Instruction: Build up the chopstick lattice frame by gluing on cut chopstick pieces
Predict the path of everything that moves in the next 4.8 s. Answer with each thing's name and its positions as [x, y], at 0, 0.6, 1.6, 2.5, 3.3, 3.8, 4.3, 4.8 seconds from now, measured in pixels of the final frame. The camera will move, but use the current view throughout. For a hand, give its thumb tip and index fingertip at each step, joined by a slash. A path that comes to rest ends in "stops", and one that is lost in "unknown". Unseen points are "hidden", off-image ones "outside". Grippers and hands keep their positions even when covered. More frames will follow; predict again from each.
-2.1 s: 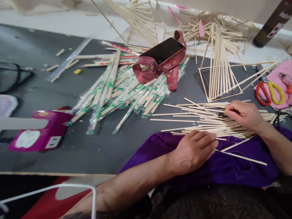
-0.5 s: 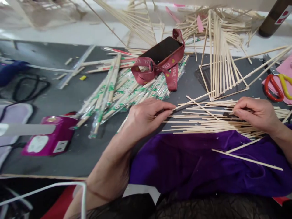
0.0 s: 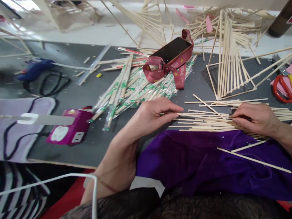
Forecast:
wooden chopstick: [201, 116] [189, 115] [222, 82] [250, 81] [273, 59] [259, 59] [248, 64] [243, 69]
left hand: [178, 114]/[183, 113] [164, 108]/[167, 109] [230, 102]/[223, 98] [273, 82]/[246, 88] outside/[280, 67] [286, 56]/[266, 70] [264, 76]/[258, 86] [259, 83]/[256, 91]
right hand: [234, 121]/[234, 121] [234, 120]/[233, 121] [243, 113]/[241, 118] [258, 104]/[255, 111] outside/[289, 37] [255, 28]/[264, 31] [242, 39]/[251, 42] [236, 47]/[243, 48]

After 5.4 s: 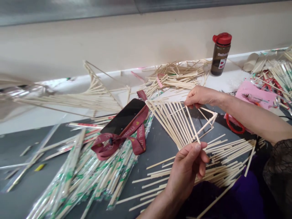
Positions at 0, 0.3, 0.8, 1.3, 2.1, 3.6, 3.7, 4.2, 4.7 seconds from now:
left hand: [202, 143]/[207, 147] [201, 143]/[206, 148] [203, 142]/[208, 147] [202, 141]/[208, 146] [201, 140]/[207, 145] [201, 139]/[207, 144] [201, 139]/[207, 143] [202, 138]/[209, 143] [202, 138]/[210, 141]
right hand: [185, 104]/[189, 108] [184, 105]/[187, 109] [183, 105]/[187, 109] [183, 106]/[186, 110] [186, 101]/[183, 102] [185, 103]/[180, 104] stops

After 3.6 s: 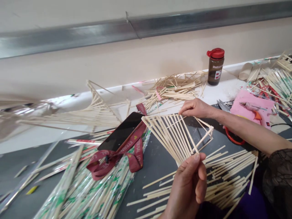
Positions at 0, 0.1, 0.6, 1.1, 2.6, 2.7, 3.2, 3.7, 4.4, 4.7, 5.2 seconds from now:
left hand: [200, 154]/[206, 159] [200, 154]/[206, 158] [201, 153]/[209, 157] [200, 152]/[209, 155] [199, 154]/[205, 155] [199, 154]/[205, 154] [198, 153]/[205, 151] [199, 155]/[206, 155] [199, 154]/[207, 153] [199, 155]/[207, 155] [199, 160]/[208, 163]
right hand: [183, 114]/[178, 116] [183, 114]/[178, 116] [183, 114]/[179, 116] [183, 114]/[179, 116] [183, 113]/[180, 116] [184, 113]/[180, 116] [183, 114]/[180, 116] [183, 114]/[180, 117] [183, 114]/[180, 117] [183, 114]/[180, 117] [188, 100]/[183, 100]

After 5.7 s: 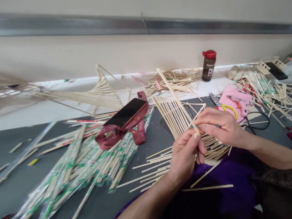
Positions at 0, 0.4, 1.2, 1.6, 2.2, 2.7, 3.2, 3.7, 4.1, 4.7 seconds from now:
wooden chopstick: [178, 101] [187, 101] [176, 174] [179, 171] [188, 158] [190, 157] [189, 161] [187, 169] [165, 164] [161, 150]
scissors with red and yellow handles: [223, 108] [223, 108] [223, 108] [223, 108] [223, 108] [222, 108] [223, 108] [245, 90] [186, 137] [187, 139]
left hand: [199, 133]/[203, 138] [205, 137]/[205, 146] [205, 152]/[203, 154] [197, 149]/[193, 150] [195, 140]/[195, 142] [197, 139]/[197, 143] [197, 142]/[196, 143] [198, 151]/[195, 150] [172, 146]/[170, 146] [165, 149]/[163, 145]
right hand: [201, 128]/[193, 130] [203, 135]/[197, 137] [201, 147]/[202, 147] [195, 142]/[194, 143] [225, 110]/[222, 111] [225, 110]/[227, 107] [227, 113]/[230, 104] [230, 114]/[235, 100] [190, 164]/[183, 136] [191, 160]/[183, 136]

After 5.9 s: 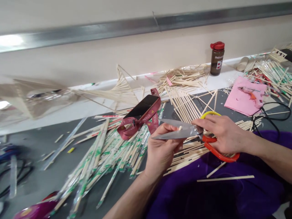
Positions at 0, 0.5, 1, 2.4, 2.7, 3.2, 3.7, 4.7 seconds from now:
wooden chopstick: [179, 131] [183, 130] [185, 132] stops
left hand: [182, 134]/[177, 133] [184, 135]/[183, 135] [187, 138]/[186, 137] [186, 137]/[187, 137] [187, 135]/[187, 135] [186, 134]/[184, 135] [187, 136]/[188, 135] [188, 135]/[189, 136]
right hand: [206, 137]/[192, 125] [201, 150]/[192, 125] [202, 147]/[191, 128] [203, 144]/[192, 128] [206, 138]/[193, 128] [202, 146]/[194, 126] [202, 151]/[194, 128] [201, 152]/[193, 128]

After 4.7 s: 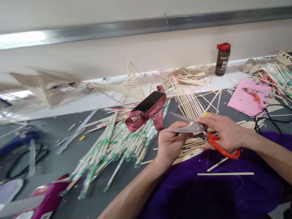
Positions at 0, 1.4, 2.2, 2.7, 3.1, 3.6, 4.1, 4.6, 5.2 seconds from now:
wooden chopstick: [190, 125] [191, 124] [190, 122] [191, 123] [191, 123] [188, 124] [188, 123] [195, 127] [183, 131]
scissors with red and yellow handles: [203, 128] [204, 126] [204, 126] [204, 126] [204, 127] [207, 124] [214, 110] [244, 96] [247, 101]
left hand: [191, 129]/[192, 130] [191, 128]/[193, 129] [190, 126]/[189, 127] [191, 128]/[192, 128] [193, 128]/[193, 131] [192, 124]/[192, 124] [193, 125]/[193, 119] [199, 127]/[201, 123] [182, 104]/[181, 105]
right hand: [203, 146]/[196, 124] [204, 148]/[197, 125] [208, 132]/[198, 123] [204, 146]/[198, 124] [203, 145]/[198, 125] [207, 128]/[201, 123] [208, 121]/[208, 108] [241, 97]/[247, 90] [222, 113]/[218, 117]

